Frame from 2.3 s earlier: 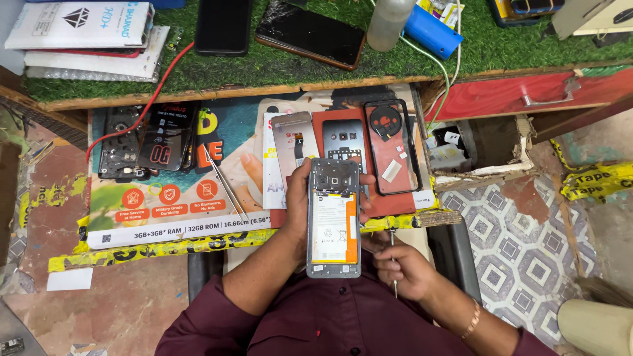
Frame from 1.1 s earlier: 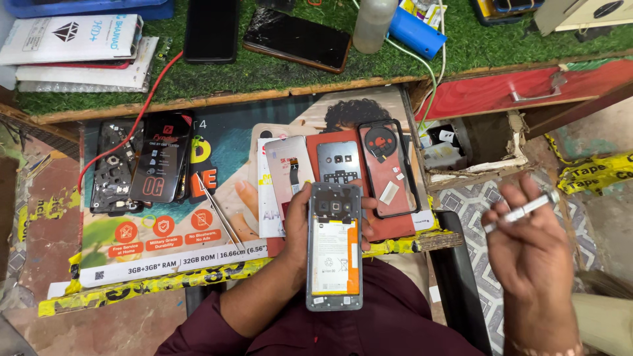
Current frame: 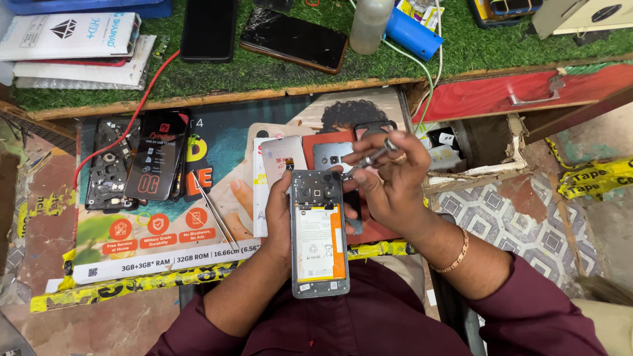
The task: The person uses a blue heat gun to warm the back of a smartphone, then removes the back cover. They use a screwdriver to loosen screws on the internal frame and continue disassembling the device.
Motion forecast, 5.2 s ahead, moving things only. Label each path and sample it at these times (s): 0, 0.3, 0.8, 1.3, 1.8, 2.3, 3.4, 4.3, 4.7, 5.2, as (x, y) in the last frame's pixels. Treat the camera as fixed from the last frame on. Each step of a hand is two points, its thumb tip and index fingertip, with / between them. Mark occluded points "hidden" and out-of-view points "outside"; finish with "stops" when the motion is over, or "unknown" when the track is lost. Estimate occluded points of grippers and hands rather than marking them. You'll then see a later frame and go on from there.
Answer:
silver precision screwdriver: (369, 159) (370, 166) (369, 151) (367, 160) (368, 153) (361, 147) (365, 149) (365, 146) stops
left hand: (285, 171)/(346, 173) (286, 172)/(343, 170) (289, 170)/(356, 184) (285, 166)/(340, 167) (281, 167)/(336, 165) (277, 166)/(335, 164) (280, 165)/(337, 163) (274, 164)/(338, 167) (273, 167)/(334, 166) (270, 169)/(332, 167)
right hand: (356, 174)/(393, 137) (350, 177)/(391, 149) (353, 169)/(395, 141) (356, 168)/(390, 141) (358, 161)/(392, 134) (358, 158)/(387, 123) (355, 160)/(390, 123) (352, 154)/(388, 121) (358, 150)/(397, 119) (363, 153)/(401, 116)

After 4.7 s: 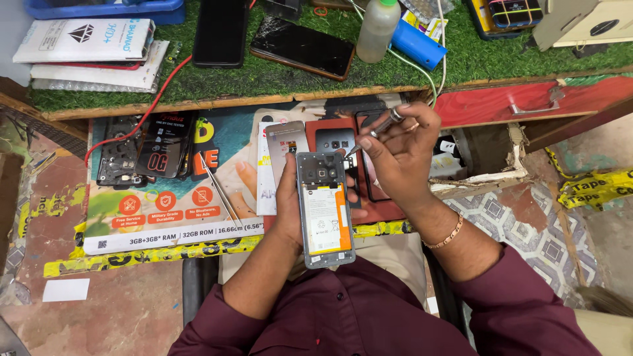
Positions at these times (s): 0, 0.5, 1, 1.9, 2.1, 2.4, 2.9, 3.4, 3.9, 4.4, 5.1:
silver precision screwdriver: (374, 133) (374, 132) (369, 135) (366, 142) (366, 141) (366, 142) (364, 154) (360, 155) (367, 152) (361, 153) (366, 147)
right hand: (364, 138)/(400, 109) (369, 140)/(403, 106) (359, 147)/(396, 111) (354, 153)/(391, 115) (354, 153)/(391, 118) (353, 155)/(390, 120) (356, 164)/(383, 139) (355, 166)/(381, 139) (357, 161)/(384, 132) (361, 158)/(383, 124) (370, 147)/(388, 113)

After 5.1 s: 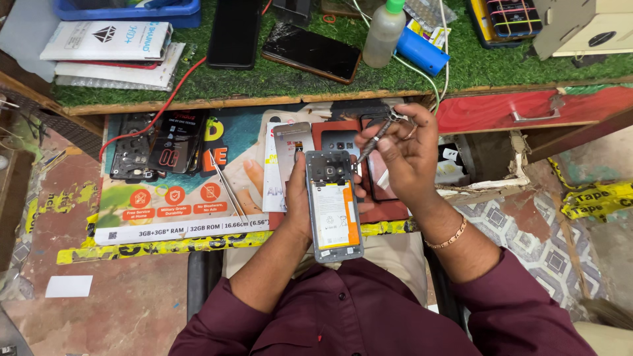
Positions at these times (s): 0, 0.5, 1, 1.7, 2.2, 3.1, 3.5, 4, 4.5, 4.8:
silver precision screwdriver: (374, 140) (372, 145) (366, 136) (367, 146) (362, 158) (365, 147) (367, 153) (362, 157) (363, 154) (364, 151)
right hand: (378, 141)/(396, 109) (367, 150)/(393, 117) (362, 152)/(390, 111) (353, 161)/(388, 124) (360, 165)/(381, 138) (359, 161)/(387, 126) (360, 160)/(390, 127) (362, 163)/(381, 134) (362, 160)/(389, 126) (363, 162)/(389, 126)

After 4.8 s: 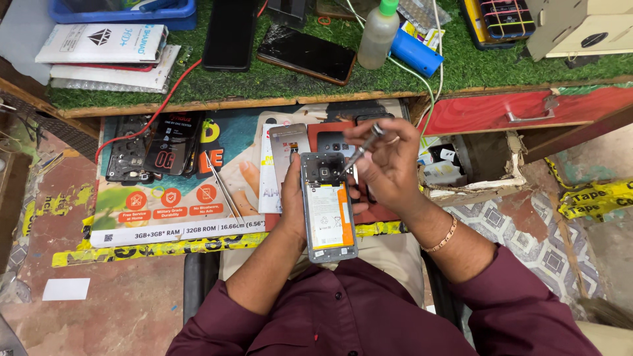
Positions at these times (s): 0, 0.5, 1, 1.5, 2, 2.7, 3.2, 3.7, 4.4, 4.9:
silver precision screwdriver: (360, 151) (359, 149) (362, 148) (358, 144) (368, 134) (365, 147) (366, 141) (367, 141) (366, 142) (373, 136)
left hand: (290, 154)/(346, 166) (291, 154)/(346, 166) (291, 155)/(348, 165) (293, 154)/(339, 143) (302, 155)/(347, 147) (305, 158)/(351, 157) (307, 158)/(353, 160) (310, 158)/(357, 164) (309, 157)/(356, 167) (308, 157)/(355, 160)
right hand: (359, 163)/(384, 127) (358, 156)/(376, 121) (353, 161)/(378, 122) (356, 153)/(379, 111) (362, 142)/(396, 108) (360, 151)/(386, 122) (363, 149)/(391, 121) (362, 154)/(387, 122) (364, 146)/(385, 111) (362, 141)/(396, 108)

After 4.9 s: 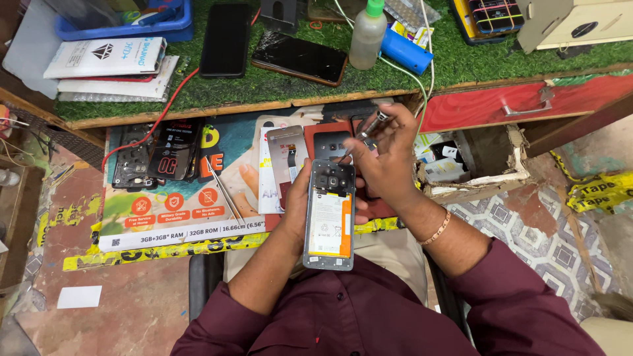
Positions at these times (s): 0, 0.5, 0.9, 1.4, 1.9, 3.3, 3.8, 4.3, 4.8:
silver precision screwdriver: (364, 134) (359, 135) (361, 131) (361, 136) (362, 134) (352, 149) (350, 145) (349, 139) (354, 140)
left hand: (303, 158)/(350, 160) (303, 159)/(349, 161) (304, 159)/(349, 159) (301, 159)/(348, 161) (300, 159)/(346, 159) (305, 157)/(356, 171) (303, 158)/(356, 173) (302, 159)/(350, 166) (303, 159)/(349, 163)
right hand: (354, 139)/(384, 106) (357, 144)/(378, 108) (359, 142)/(382, 103) (354, 143)/(383, 107) (356, 141)/(381, 101) (344, 161)/(364, 128) (343, 158)/(360, 121) (348, 151)/(363, 113) (347, 149)/(371, 109)

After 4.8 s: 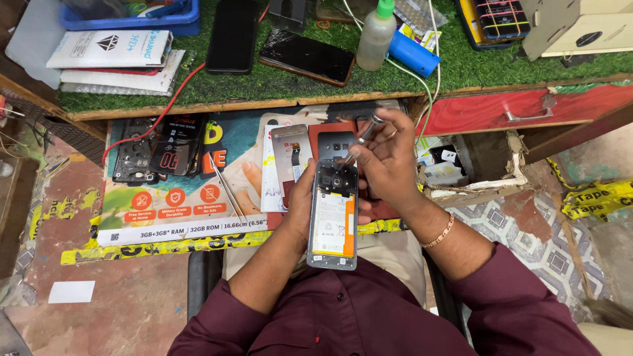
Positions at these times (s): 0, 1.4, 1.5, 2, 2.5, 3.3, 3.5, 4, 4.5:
silver precision screwdriver: (362, 140) (365, 139) (364, 138) (362, 135) (364, 155) (377, 164) (377, 164) (367, 145) (362, 145)
right hand: (355, 150)/(381, 110) (362, 147)/(382, 109) (358, 151)/(383, 111) (361, 145)/(382, 108) (378, 131)/(390, 142) (379, 168)/(381, 164) (378, 171)/(380, 159) (359, 152)/(369, 122) (346, 152)/(378, 128)

